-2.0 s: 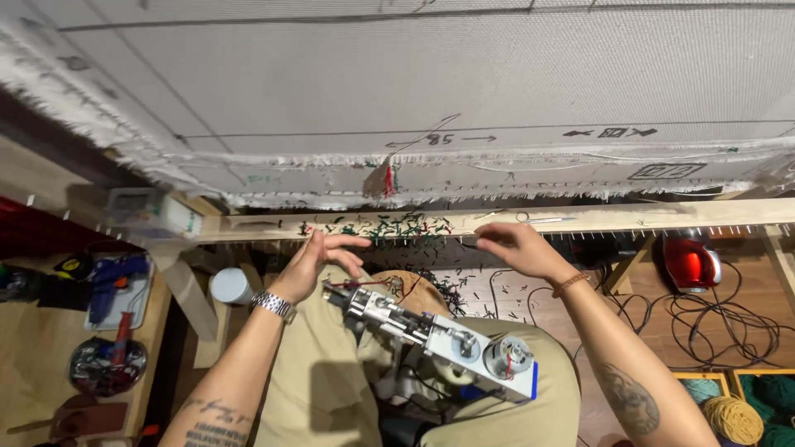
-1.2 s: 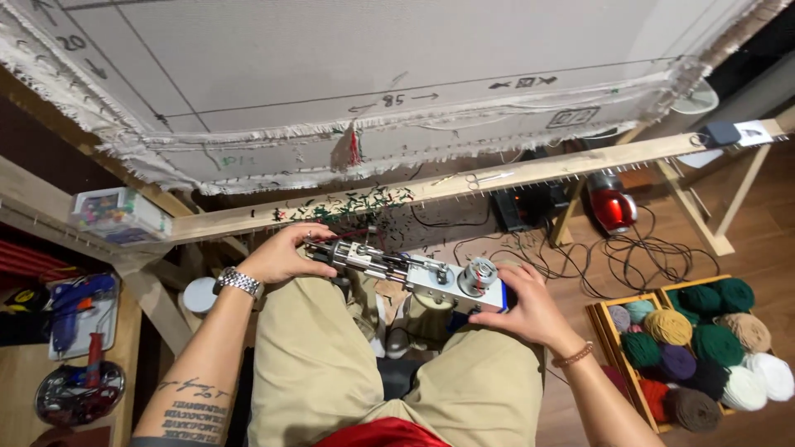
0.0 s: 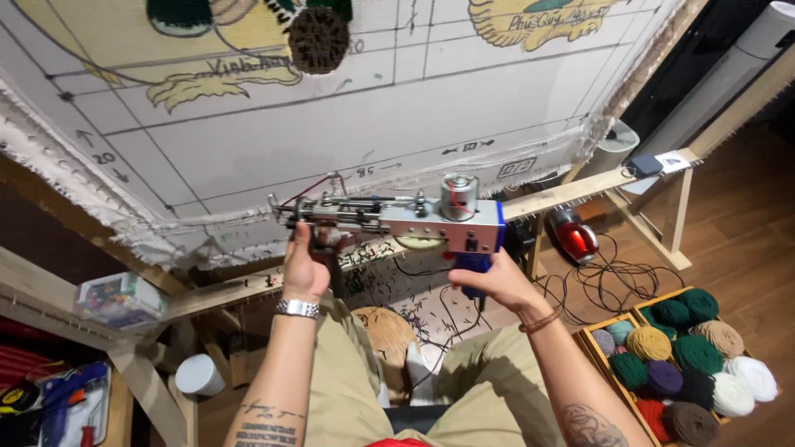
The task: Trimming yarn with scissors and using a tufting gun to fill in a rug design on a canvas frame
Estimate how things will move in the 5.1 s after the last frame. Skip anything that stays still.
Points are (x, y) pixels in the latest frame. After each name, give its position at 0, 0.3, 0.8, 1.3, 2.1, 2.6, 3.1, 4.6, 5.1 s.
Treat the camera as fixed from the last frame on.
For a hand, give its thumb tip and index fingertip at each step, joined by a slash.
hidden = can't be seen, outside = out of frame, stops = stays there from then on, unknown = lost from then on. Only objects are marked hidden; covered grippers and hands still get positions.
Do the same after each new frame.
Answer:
silver and blue tufting gun: (410, 226) (421, 211) (446, 181) (477, 157) (573, 139) (601, 45) outside outside outside
left hand: (302, 224)/(314, 217) (307, 212)/(315, 204) (366, 191)/(367, 196) (395, 171)/(394, 168) (343, 73)/(342, 72) (476, 75)/(472, 45) outside outside outside
right hand: (447, 282)/(456, 261) (453, 253)/(463, 254) (479, 237)/(484, 229) (527, 210)/(519, 200) (610, 188)/(608, 177) (658, 89)/(621, 100) outside/(644, 10) outside outside

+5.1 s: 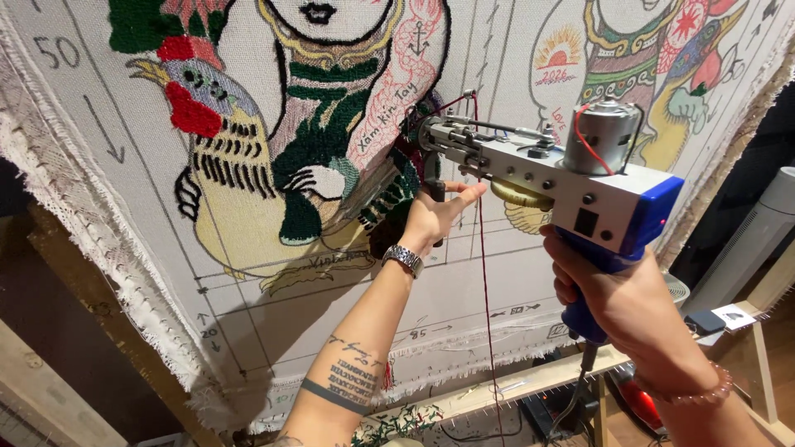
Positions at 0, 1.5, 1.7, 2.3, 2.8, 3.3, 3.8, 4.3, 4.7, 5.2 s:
silver and blue tufting gun: (544, 176) (504, 174) (500, 168) (523, 167) (599, 188) (628, 188) (598, 198) (563, 183) (519, 171) (507, 169)
left hand: (481, 187)/(467, 196) (458, 179)/(464, 185) (454, 178)/(461, 181) (464, 189)/(475, 184) (499, 217)/(521, 204) (516, 228)/(530, 221) (503, 224)/(513, 221) (491, 207)/(501, 205) (469, 185)/(476, 187) (459, 179)/(467, 182)
right hand: (543, 241)/(562, 249) (494, 232)/(511, 238) (486, 227)/(491, 217) (512, 228)/(512, 226) (607, 265)/(596, 250) (644, 274)/(622, 253) (609, 269)/(592, 252) (568, 254)/(568, 242) (517, 235)/(534, 243) (494, 229)/(517, 234)

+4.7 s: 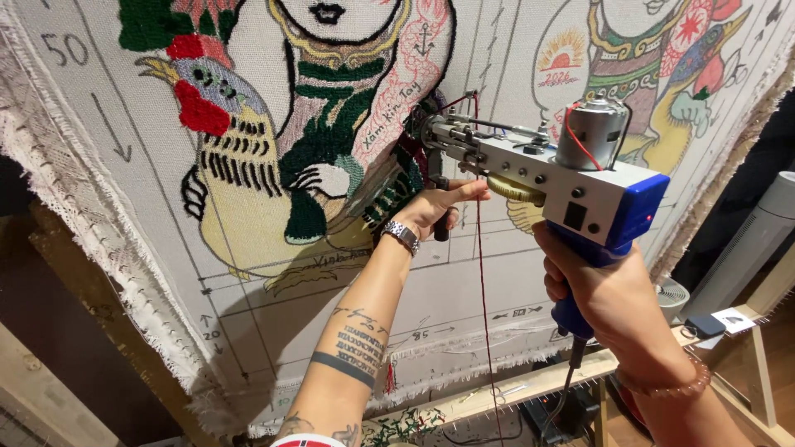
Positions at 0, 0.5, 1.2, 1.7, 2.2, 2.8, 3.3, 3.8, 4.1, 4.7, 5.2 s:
silver and blue tufting gun: (534, 170) (521, 168) (542, 166) (611, 184) (646, 190) (610, 190) (574, 180) (528, 174) (524, 167) (568, 168) (630, 186)
left hand: (481, 185)/(487, 187) (470, 179)/(477, 182) (479, 189)/(493, 179) (510, 214)/(532, 199) (538, 221)/(550, 210) (517, 218)/(527, 218) (501, 200)/(510, 202) (481, 182)/(486, 187) (474, 176)/(479, 183) (492, 192)/(506, 193) (534, 213)/(544, 194)
right hand: (536, 233)/(554, 241) (512, 227)/(535, 233) (533, 222)/(539, 222) (620, 260)/(602, 242) (668, 268)/(645, 251) (624, 262)/(608, 247) (583, 243)/(583, 238) (534, 229)/(563, 243) (524, 224)/(550, 232) (569, 226)/(572, 223) (645, 259)/(625, 244)

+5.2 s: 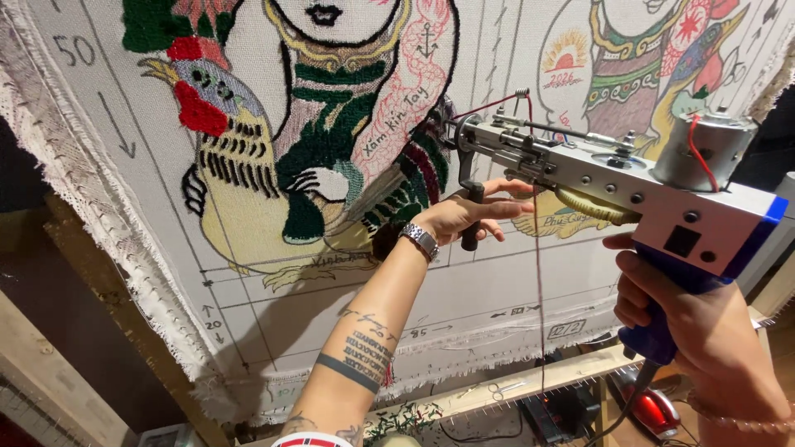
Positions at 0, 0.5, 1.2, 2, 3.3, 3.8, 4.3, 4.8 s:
silver and blue tufting gun: (611, 186) (635, 197) (643, 232) (640, 238) (607, 218) (607, 232) (621, 249) (621, 249)
left hand: (518, 211)/(531, 192) (540, 211)/(546, 215) (420, 134)/(413, 130) (419, 147)/(419, 152) (511, 239)/(515, 225) (513, 257)/(527, 243) (528, 273)/(534, 272) (526, 278)/(525, 280)
right hand: (622, 258)/(605, 244) (650, 277)/(632, 257) (655, 306)/(628, 297) (656, 311)/(625, 294) (622, 284)/(604, 268) (635, 301)/(600, 286) (650, 316)/(623, 308) (646, 314)/(616, 307)

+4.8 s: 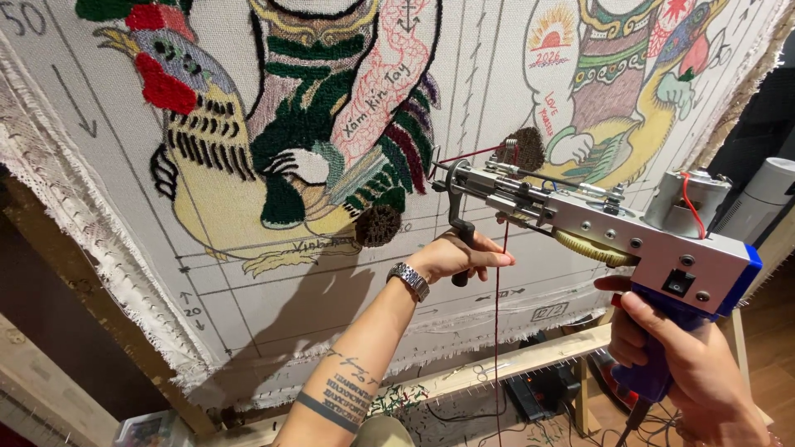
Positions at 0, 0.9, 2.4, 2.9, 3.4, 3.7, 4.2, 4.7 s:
silver and blue tufting gun: (602, 232) (576, 207) (497, 179) (488, 167) (480, 169) (478, 165) (479, 160) (478, 154)
left hand: (509, 263)/(508, 264) (492, 210)/(499, 208) (451, 172)/(454, 181) (440, 162)/(445, 178) (440, 158)/(446, 167) (437, 158)/(442, 166) (437, 155)/(439, 165) (435, 149)/(440, 159)
right hand: (625, 297)/(596, 290) (583, 276)/(573, 261) (493, 233)/(512, 205) (488, 224)/(506, 187) (483, 214)/(494, 168) (474, 209)/(478, 163) (478, 208)/(493, 160) (477, 194)/(474, 158)

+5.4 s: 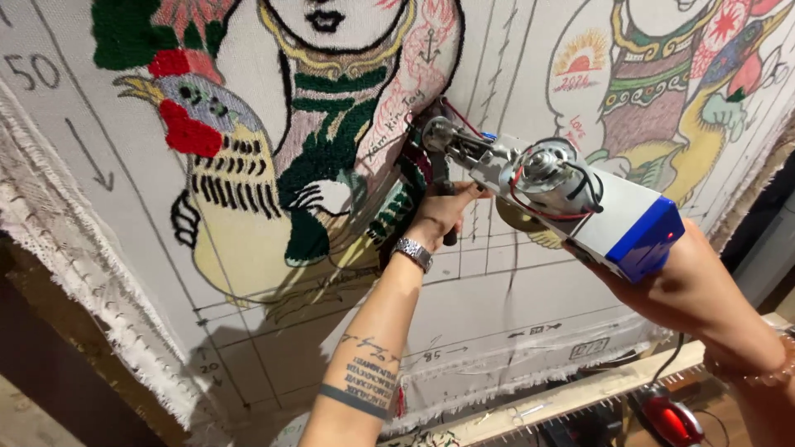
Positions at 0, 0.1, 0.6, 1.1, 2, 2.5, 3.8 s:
silver and blue tufting gun: (540, 192) (556, 192) (688, 181) (721, 206) (770, 254) (756, 268) (697, 285)
left hand: (481, 184)/(487, 191) (488, 186)/(493, 189) (556, 227)/(582, 218) (595, 240)/(592, 240) (588, 272)/(612, 256) (476, 171)/(469, 162) (576, 305)/(573, 296)
right hand: (575, 250)/(568, 198) (577, 243)/(569, 194) (746, 259)/(714, 238) (774, 291)/(743, 262) outside/(760, 307) outside/(759, 324) (740, 369)/(706, 337)

